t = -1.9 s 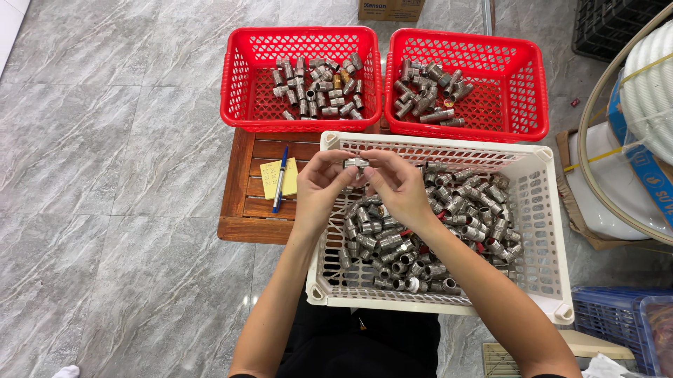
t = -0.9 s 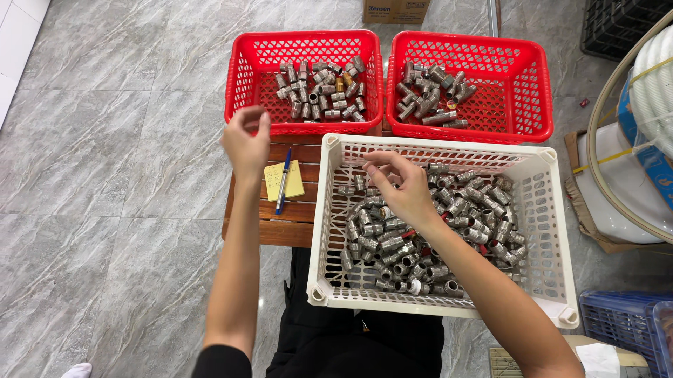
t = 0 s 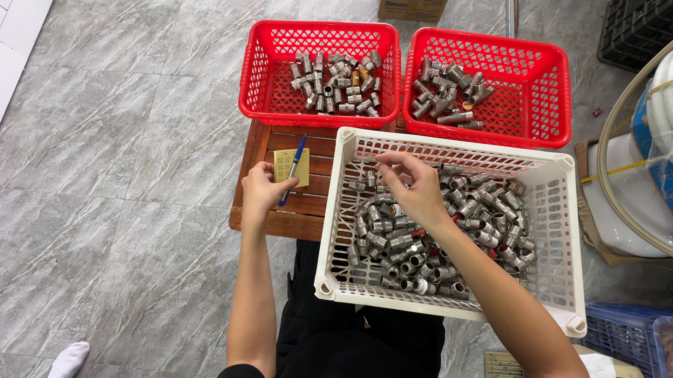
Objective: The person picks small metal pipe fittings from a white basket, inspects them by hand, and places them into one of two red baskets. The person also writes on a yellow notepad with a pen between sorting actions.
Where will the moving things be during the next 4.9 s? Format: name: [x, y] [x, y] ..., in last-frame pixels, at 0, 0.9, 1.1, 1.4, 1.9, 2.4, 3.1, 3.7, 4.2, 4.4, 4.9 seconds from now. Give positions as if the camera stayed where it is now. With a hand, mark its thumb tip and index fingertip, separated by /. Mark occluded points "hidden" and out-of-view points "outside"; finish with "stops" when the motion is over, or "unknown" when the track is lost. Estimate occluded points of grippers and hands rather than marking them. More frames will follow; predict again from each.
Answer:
yellow notepad: [291, 167] [384, 176] [387, 175] [393, 160] [392, 160] [395, 162] [393, 166] [365, 168] [290, 172] stops
blue and white pen: [293, 169] [385, 179] [397, 189] [440, 199] [430, 204] [430, 207] [398, 180] [387, 153] [298, 163] stops
left hand: [293, 182]/[280, 173] [385, 192]/[380, 171] [382, 175]/[384, 167] [378, 177]/[387, 155] [377, 188]/[387, 155] [380, 189]/[389, 152] [372, 190]/[375, 135] [350, 167]/[335, 141] [281, 168]/[268, 152] [284, 172]/[272, 158] [298, 157]/[296, 148]
right hand: [383, 168]/[376, 158] [411, 158]/[398, 155] [408, 163]/[405, 157] [397, 173]/[405, 168] [387, 181]/[397, 183] [387, 182]/[395, 186] [408, 165]/[408, 136] [411, 159]/[413, 135] [404, 160]/[402, 155] [397, 170]/[394, 164] [352, 228]/[356, 221]

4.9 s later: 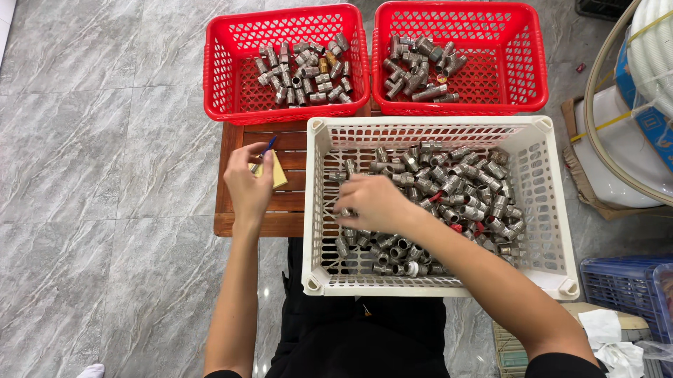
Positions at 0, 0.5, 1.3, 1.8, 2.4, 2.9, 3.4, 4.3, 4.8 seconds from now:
silver metal pipe fitting: [342, 247] [345, 258] [363, 134] [359, 146] [357, 151] [359, 150] [354, 155] [358, 151] [352, 147]
left hand: [270, 154]/[266, 145] [343, 157]/[346, 151] [361, 153]/[356, 135] [354, 153]/[348, 131] [348, 148]/[358, 129] [347, 148]/[356, 135] [364, 165]/[357, 135] [356, 159]/[357, 135] [361, 161]/[345, 133]
right hand: [333, 219]/[338, 211] [337, 258]/[336, 237] [360, 152]/[366, 115] [357, 155]/[357, 135] [352, 155]/[354, 141] [353, 157]/[358, 137] [361, 145]/[349, 136] [360, 145]/[361, 130] [360, 145]/[360, 135]

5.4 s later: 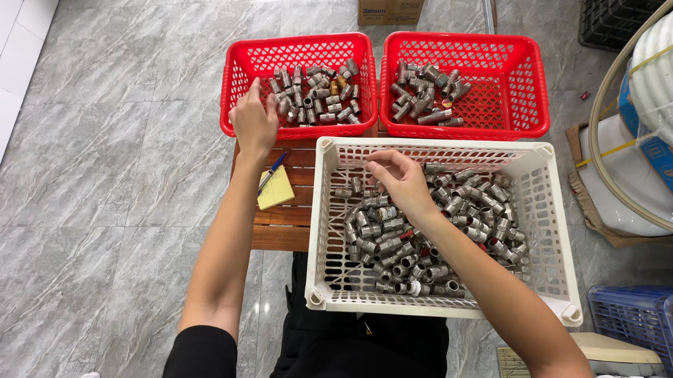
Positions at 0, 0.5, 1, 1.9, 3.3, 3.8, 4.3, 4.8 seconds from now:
yellow notepad: [276, 187] [276, 187] [269, 186] [326, 201] [347, 178] [349, 178] [348, 181] [346, 191]
blue and white pen: [270, 174] [270, 174] [263, 177] [320, 188] [357, 220] [356, 221] [361, 209] [325, 201]
silver metal pipe fitting: [311, 139] [277, 120] stops
left hand: [268, 97]/[258, 80] [271, 180]/[238, 180] [276, 193]/[252, 187] [346, 206]/[331, 191] [338, 173]/[352, 162] [338, 173]/[352, 162] [334, 173]/[350, 165] [361, 196]/[363, 179]
right hand: [371, 166]/[367, 157] [364, 169]/[359, 162] [362, 172]/[357, 165] [364, 171]/[350, 166] [347, 202]/[355, 204] [349, 202]/[357, 205] [356, 186]/[360, 183] [369, 175]/[357, 156]

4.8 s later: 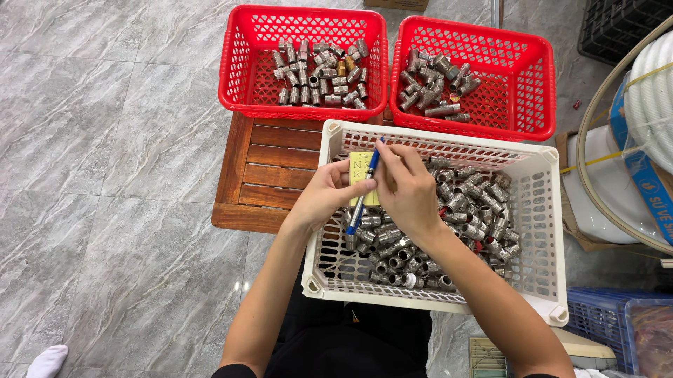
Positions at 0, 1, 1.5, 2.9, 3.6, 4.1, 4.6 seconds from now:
yellow notepad: [364, 176] [287, 160] stops
blue and white pen: [366, 187] [285, 156] [295, 163] stops
silver metal pipe fitting: [346, 177] [346, 177] [345, 178] [375, 142] [385, 147] [383, 154] [380, 143]
left hand: [375, 183]/[376, 165] [285, 162]/[264, 154] [285, 145]/[278, 140] [377, 147]/[382, 143] [372, 150]/[382, 128] [375, 151]/[387, 133] [369, 152]/[368, 133]
right hand: [384, 162]/[375, 141] [369, 175]/[366, 167] [349, 183]/[350, 169] [372, 163]/[380, 136] [383, 152]/[387, 135] [379, 158]/[383, 149] [384, 154]/[388, 131]

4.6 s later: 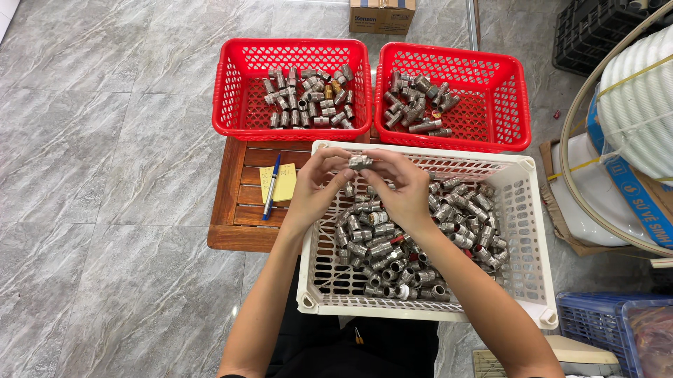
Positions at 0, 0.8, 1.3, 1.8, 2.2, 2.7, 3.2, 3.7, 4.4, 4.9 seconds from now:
yellow notepad: [279, 183] [279, 183] [279, 183] [279, 183] [279, 183] [279, 183] [280, 177] [282, 179] [340, 192] [355, 192]
blue and white pen: [272, 186] [272, 186] [272, 186] [272, 186] [272, 186] [272, 186] [275, 183] [276, 183] [327, 205] [357, 196]
silver metal pipe fitting: [360, 162] [362, 170] [361, 168] [267, 105] [251, 99] stops
left hand: [351, 171]/[349, 153] [370, 182]/[356, 142] [364, 178]/[356, 157] [262, 101]/[257, 106] [241, 118]/[238, 114] [299, 195]/[253, 185] [279, 186]/[256, 182] [285, 188]/[262, 180] [350, 205]/[339, 178] [346, 177]/[351, 171]
right hand: [365, 172]/[367, 150] [374, 160]/[353, 151] [376, 161]/[351, 160] [369, 167]/[357, 160] [372, 164]/[361, 158] [366, 169]/[356, 163] [365, 169]/[356, 164] [364, 171]/[354, 164] [364, 177]/[347, 173] [375, 173]/[365, 170]

